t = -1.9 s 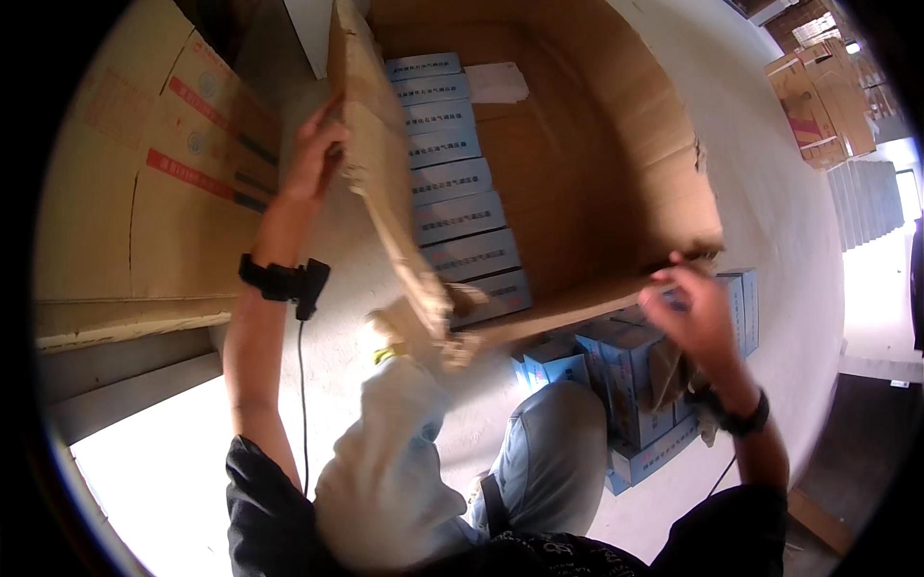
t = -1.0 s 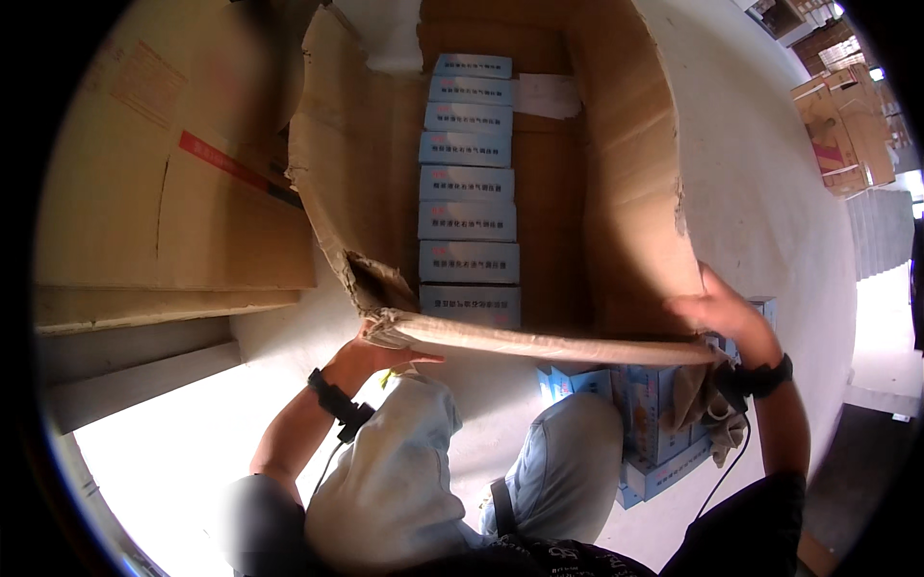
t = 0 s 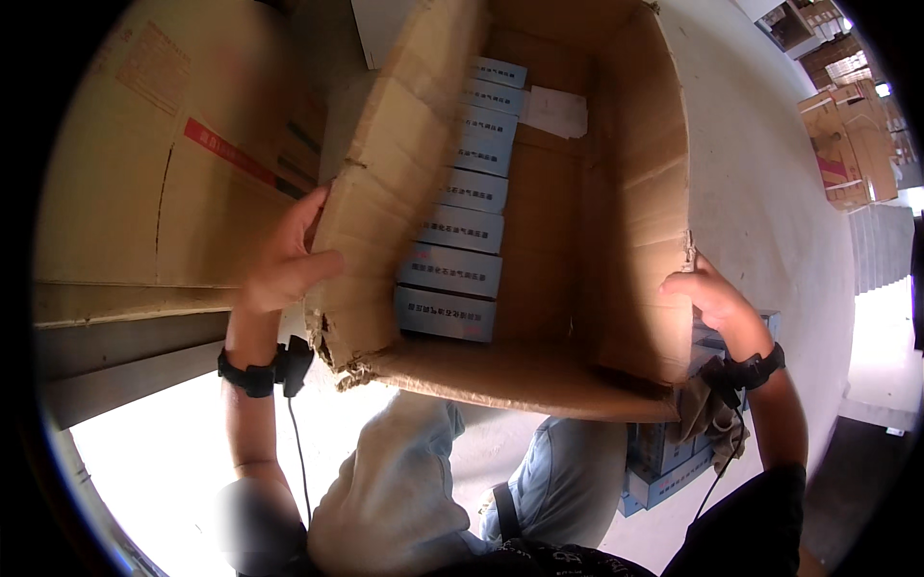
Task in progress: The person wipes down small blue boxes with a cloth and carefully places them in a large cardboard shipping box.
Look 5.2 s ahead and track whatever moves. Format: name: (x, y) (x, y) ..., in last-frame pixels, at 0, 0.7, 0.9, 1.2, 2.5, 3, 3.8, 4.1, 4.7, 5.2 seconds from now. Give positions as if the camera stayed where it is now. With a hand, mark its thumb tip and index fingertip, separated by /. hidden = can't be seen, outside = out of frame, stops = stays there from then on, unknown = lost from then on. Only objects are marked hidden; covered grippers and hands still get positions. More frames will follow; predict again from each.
large open cardboard shipping box: (513, 216) (533, 223) (530, 220) (528, 212) (480, 186) (445, 196) (451, 174) (466, 177) (529, 184) (476, 217)
left hand: (335, 257)/(347, 185) (320, 289)/(302, 216) (311, 281)/(292, 216) (320, 264)/(310, 198) (326, 275)/(308, 211) (384, 281)/(309, 223) (296, 318)/(337, 254) (331, 305)/(399, 234) (475, 350)/(483, 312) (469, 375)/(476, 358)
right hand: (665, 286)/(654, 247) (656, 243)/(650, 175) (647, 226)/(651, 167) (643, 225)/(648, 167) (423, 153)/(416, 169) (506, 21)/(461, 44) (506, 364)/(520, 326) (533, 372)/(565, 368) (589, 379)/(586, 295) (401, 264)/(345, 180)

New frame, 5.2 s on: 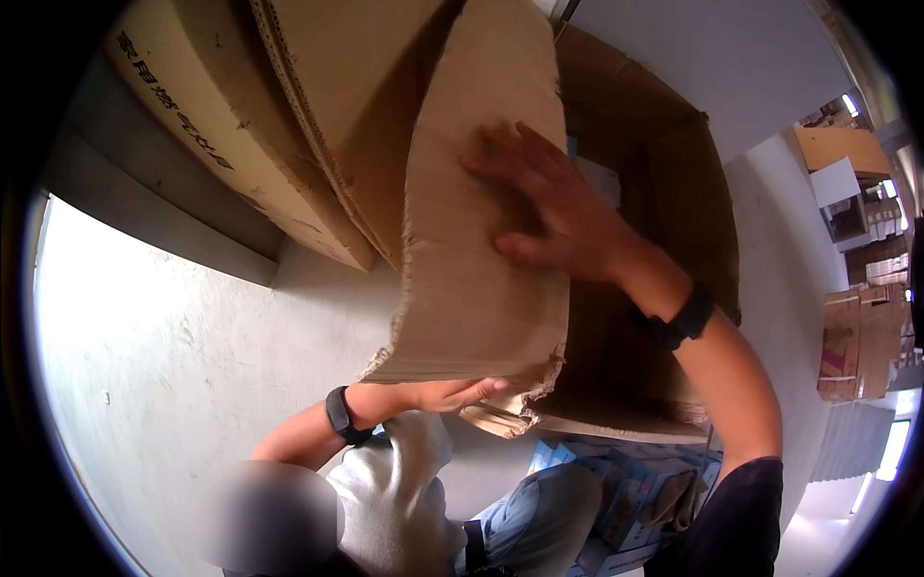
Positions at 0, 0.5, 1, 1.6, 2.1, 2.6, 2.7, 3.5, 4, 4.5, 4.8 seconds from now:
large open cardboard shipping box: (563, 238) (567, 246) (591, 236) (591, 253) (608, 257) (582, 258) (581, 256) (550, 236) (534, 240) (539, 251) (538, 250)
left hand: (493, 383)/(499, 372) (349, 255)/(379, 234) (510, 372)/(489, 272) (410, 336)/(417, 267) (418, 329)/(436, 223) (409, 318)/(413, 295) (423, 344)/(414, 315) (459, 396)/(432, 379) (409, 419)/(415, 414) (407, 430)/(411, 423) (401, 427)/(401, 419)
right hand: (497, 246)/(478, 159) (488, 274)/(488, 232) (513, 305)/(544, 256) (415, 379)/(448, 269) (557, 410)/(578, 403) (523, 393)/(527, 387) (526, 399)/(529, 387) (582, 165)/(577, 174) stops

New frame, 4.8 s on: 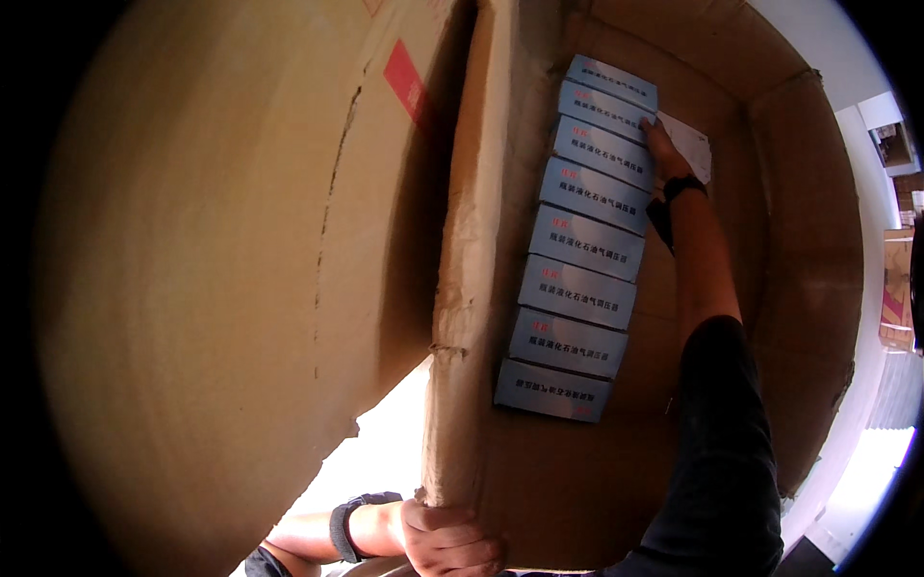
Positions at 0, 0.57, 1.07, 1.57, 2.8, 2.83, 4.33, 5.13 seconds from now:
large open cardboard shipping box: (635, 288) (635, 285) (638, 274) (640, 275) (642, 283) (642, 284) (643, 298) (641, 317)
left hand: (488, 556)/(487, 550) (493, 558)/(492, 553) (499, 555)/(497, 550) (519, 558)/(519, 554) (509, 564)/(519, 560) (508, 565)/(520, 559) (515, 560)/(520, 557) (514, 542)/(529, 542)
right hand: (641, 115)/(645, 115) (638, 105)/(645, 109) (619, 93)/(630, 82) (603, 87)/(611, 68) (602, 100)/(633, 114) (602, 99)/(632, 112) (618, 131)/(626, 149) (631, 182)/(627, 187)

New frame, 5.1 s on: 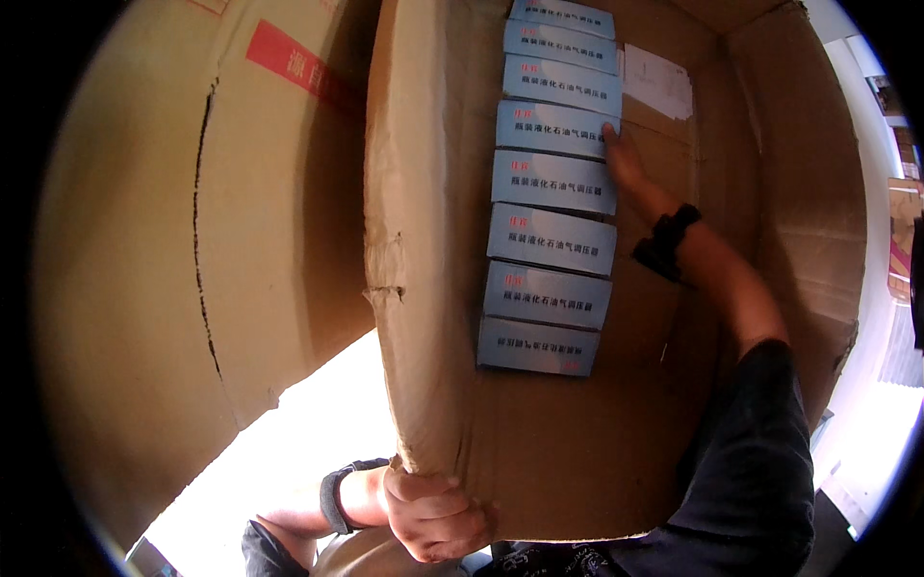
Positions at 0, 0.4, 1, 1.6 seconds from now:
large open cardboard shipping box: (606, 260) (596, 269) (581, 308) (579, 314)
right hand: (604, 120)/(602, 127) (564, 195)/(583, 194) (621, 228)/(593, 242) (599, 286)/(563, 303)

